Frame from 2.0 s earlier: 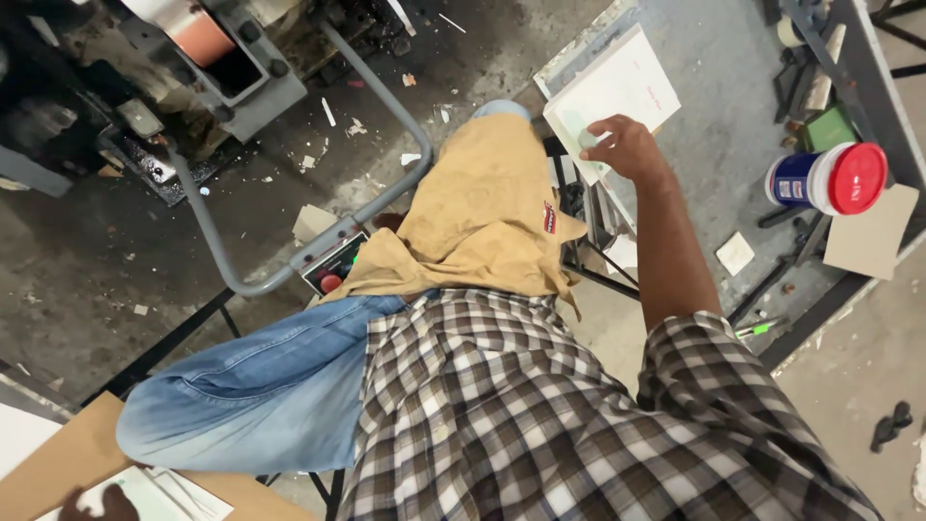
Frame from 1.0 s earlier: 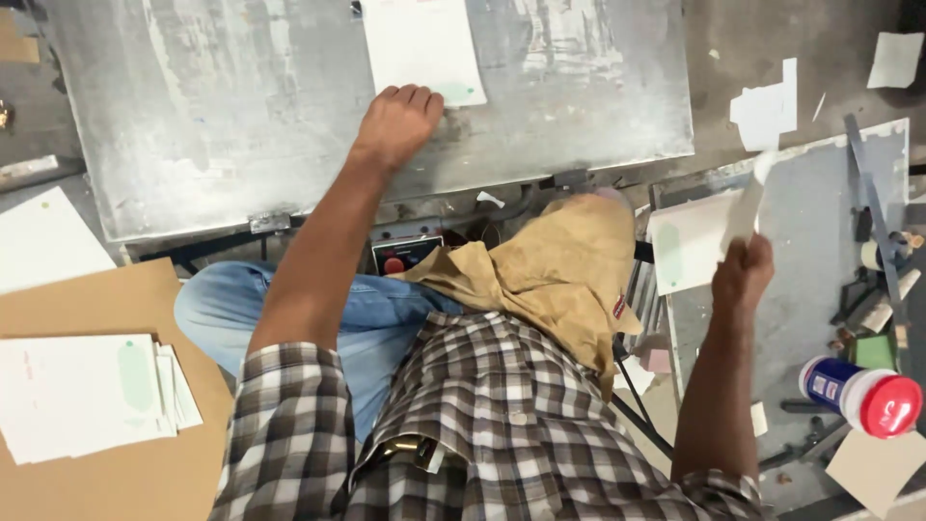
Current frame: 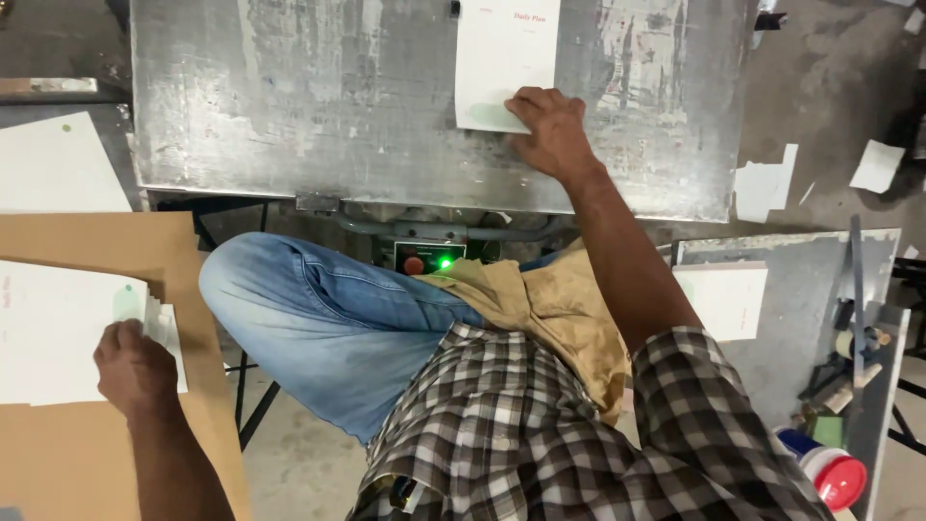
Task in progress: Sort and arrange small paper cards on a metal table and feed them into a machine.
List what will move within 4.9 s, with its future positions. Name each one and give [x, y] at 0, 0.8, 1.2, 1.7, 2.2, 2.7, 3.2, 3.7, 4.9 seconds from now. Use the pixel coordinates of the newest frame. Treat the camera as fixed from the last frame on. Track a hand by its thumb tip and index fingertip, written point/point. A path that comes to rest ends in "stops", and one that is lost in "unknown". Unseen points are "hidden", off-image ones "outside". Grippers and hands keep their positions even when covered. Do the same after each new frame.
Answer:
white card with green label: [61, 327] [239, 343] [239, 343] [239, 343] [239, 343] [239, 343] [239, 343] hidden hidden
white card with green label: [506, 61] hidden hidden hidden hidden [515, 75] [107, 151] [31, 340] [72, 336]
white card with green label: [722, 301] [722, 301] [722, 301] [743, 286] [719, 302] [777, 271] [515, 95] [473, 69] hidden
left hand: [140, 345]/[141, 334] [127, 317]/[97, 304] [116, 315]/[83, 303] [129, 290]/[108, 278] [497, 89]/[503, 67] [488, 136]/[501, 124] [160, 217]/[170, 210] [120, 353]/[111, 343] [103, 329]/[72, 306]
right hand: [519, 133]/[513, 104] [675, 274]/[705, 261] [669, 305]/[691, 291] [685, 309]/[704, 292] [691, 325]/[692, 309] [754, 295]/[758, 283] [531, 160]/[515, 141] [480, 140]/[479, 103] [665, 326]/[697, 307]

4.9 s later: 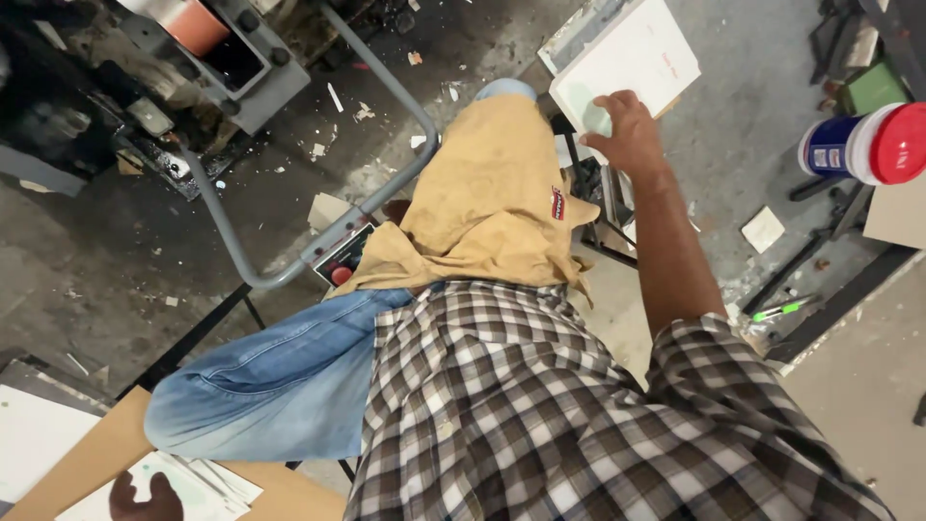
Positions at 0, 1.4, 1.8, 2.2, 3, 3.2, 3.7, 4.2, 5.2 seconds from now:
white card with green label: hidden [187, 57] [15, 283] [91, 507] [145, 497] stops
white card with green label: [628, 67] [640, 5] [247, 64] [154, 50] hidden hidden hidden hidden [145, 130]
white card with green label: hidden [615, 76] [615, 76] [615, 76] [615, 76] [615, 76] [615, 76] [625, 69] outside
left hand: [158, 470]/[121, 471] [242, 119]/[239, 103] [92, 319]/[87, 301] [137, 504]/[127, 495] [161, 458]/[136, 457] [148, 453]/[110, 455] [160, 474]/[123, 476] [170, 390]/[143, 377] [247, 160]/[244, 151]
right hand: [585, 141]/[602, 99] [640, 45]/[637, 33] [319, 102]/[296, 94] [243, 87]/[218, 85] [421, 58]/[414, 29] [539, 121]/[561, 79] [586, 145]/[596, 111] [607, 138]/[602, 111] [486, 50]/[467, 33]

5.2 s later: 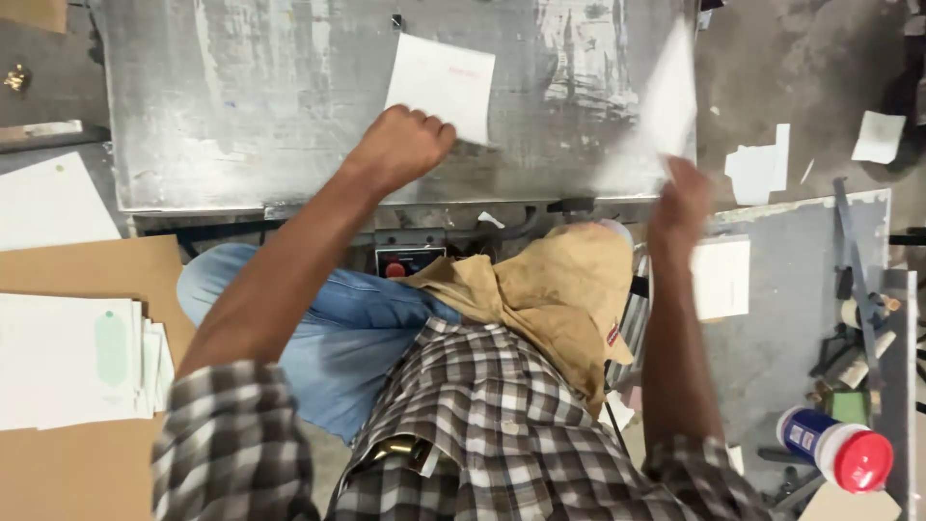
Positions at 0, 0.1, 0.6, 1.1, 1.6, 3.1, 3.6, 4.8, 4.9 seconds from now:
white card with green label: [440, 87] [383, 92] outside outside [45, 421] [45, 421] [45, 421] hidden hidden
white card with green label: [658, 116] [576, 69] [422, 48] [430, 40] hidden hidden [398, 92] [8, 358] [26, 377]
white card with green label: [719, 278] [719, 278] [719, 278] [719, 278] [719, 278] [678, 268] [619, 113] [419, 10] [469, 31]
left hand: [426, 144]/[430, 136] [372, 156]/[374, 152] [62, 361]/[66, 368] [101, 349]/[94, 353] [78, 335]/[48, 332] [430, 71]/[419, 41] [384, 149]/[388, 142] [97, 376]/[87, 371] [91, 377]/[81, 374]
right hand: [666, 188]/[662, 167] [583, 154]/[572, 133] [449, 113]/[427, 99] [427, 92]/[437, 47] [616, 187]/[631, 175] [702, 279]/[701, 268] [646, 171]/[642, 150] [442, 56]/[450, 8] [468, 56]/[476, 12]

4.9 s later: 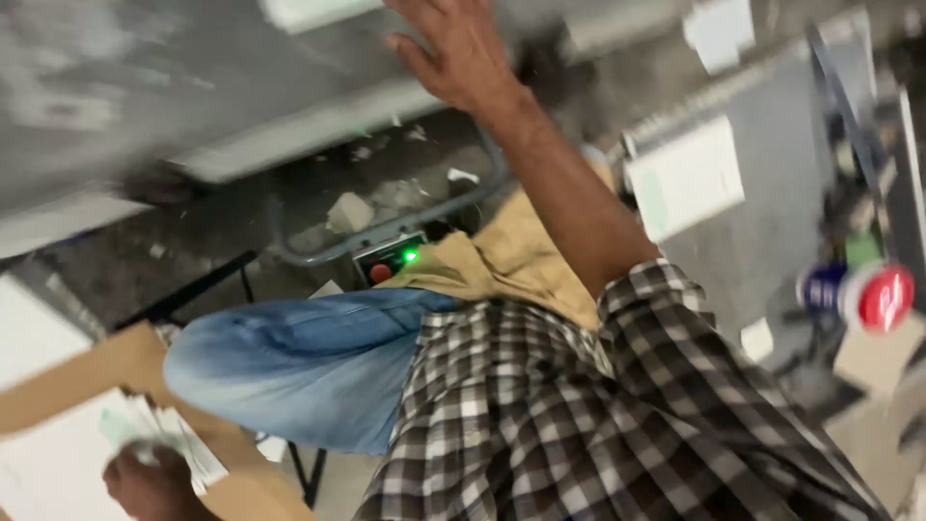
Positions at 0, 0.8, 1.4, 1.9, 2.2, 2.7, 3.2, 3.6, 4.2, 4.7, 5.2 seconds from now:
white card with green label: [318, 12] [318, 12] [318, 12] [318, 12] [335, 71] outside [74, 456] [79, 442] stops
white card with green label: [686, 177] [686, 177] [696, 176] [689, 192] [762, 120] [371, 55] [325, 42] outside [385, 60] [370, 117] outside
left hand: [156, 451]/[146, 451] [122, 439]/[80, 437] [176, 345]/[158, 329] unknown
right hand: [400, 48]/outside [636, 218]/[658, 190] [664, 222]/[663, 199] [723, 211]/[718, 197] [758, 168]/[758, 151] [433, 109]/[399, 98] [377, 102]/[355, 91] [400, 5]/outside [459, 117]/[453, 90] [439, 170]/[429, 145] [566, 24]/outside

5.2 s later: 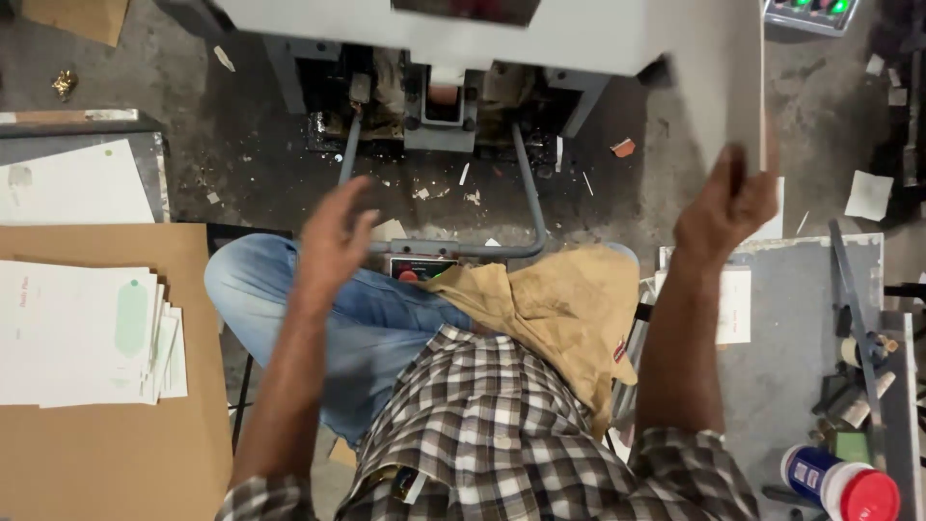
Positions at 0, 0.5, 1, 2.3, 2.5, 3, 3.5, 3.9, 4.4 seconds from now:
white card with green label: [721, 80] [536, 70] [512, 76] hidden hidden hidden hidden [543, 55] [540, 86]
white card with green label: [728, 305] [728, 305] [728, 305] [728, 305] [728, 305] [728, 305] [728, 305] [805, 307] [844, 228]
left hand: [371, 214]/[361, 178] [293, 223]/[284, 196] [291, 225]/[281, 198] [293, 246]/[283, 221] [277, 241]/[272, 219] [275, 229]/[278, 215] [304, 206]/[302, 186] [536, 132]/[536, 111] [518, 140]/[527, 131]
right hand: [728, 144]/[744, 117] [573, 130]/[547, 98] [537, 137]/[512, 108] outside [556, 104]/[561, 90] [677, 289]/[720, 281] [697, 299]/[720, 283] [737, 323]/[742, 308] [791, 286]/[797, 272]

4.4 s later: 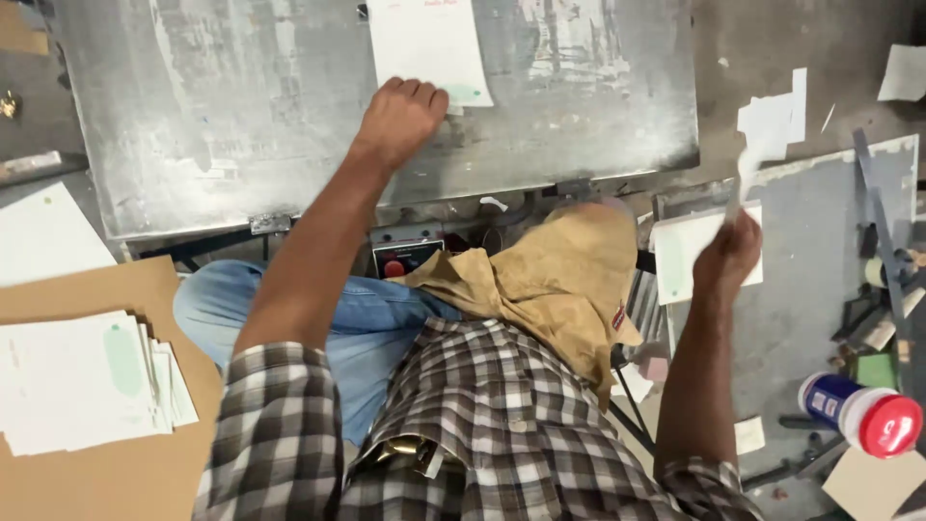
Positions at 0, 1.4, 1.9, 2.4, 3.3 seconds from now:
white card with green label: [430, 49] [16, 366] [81, 362] stops
white card with green label: [751, 166] hidden hidden hidden [440, 43]
left hand: [422, 112]/[429, 102] [110, 384]/[93, 380] unknown

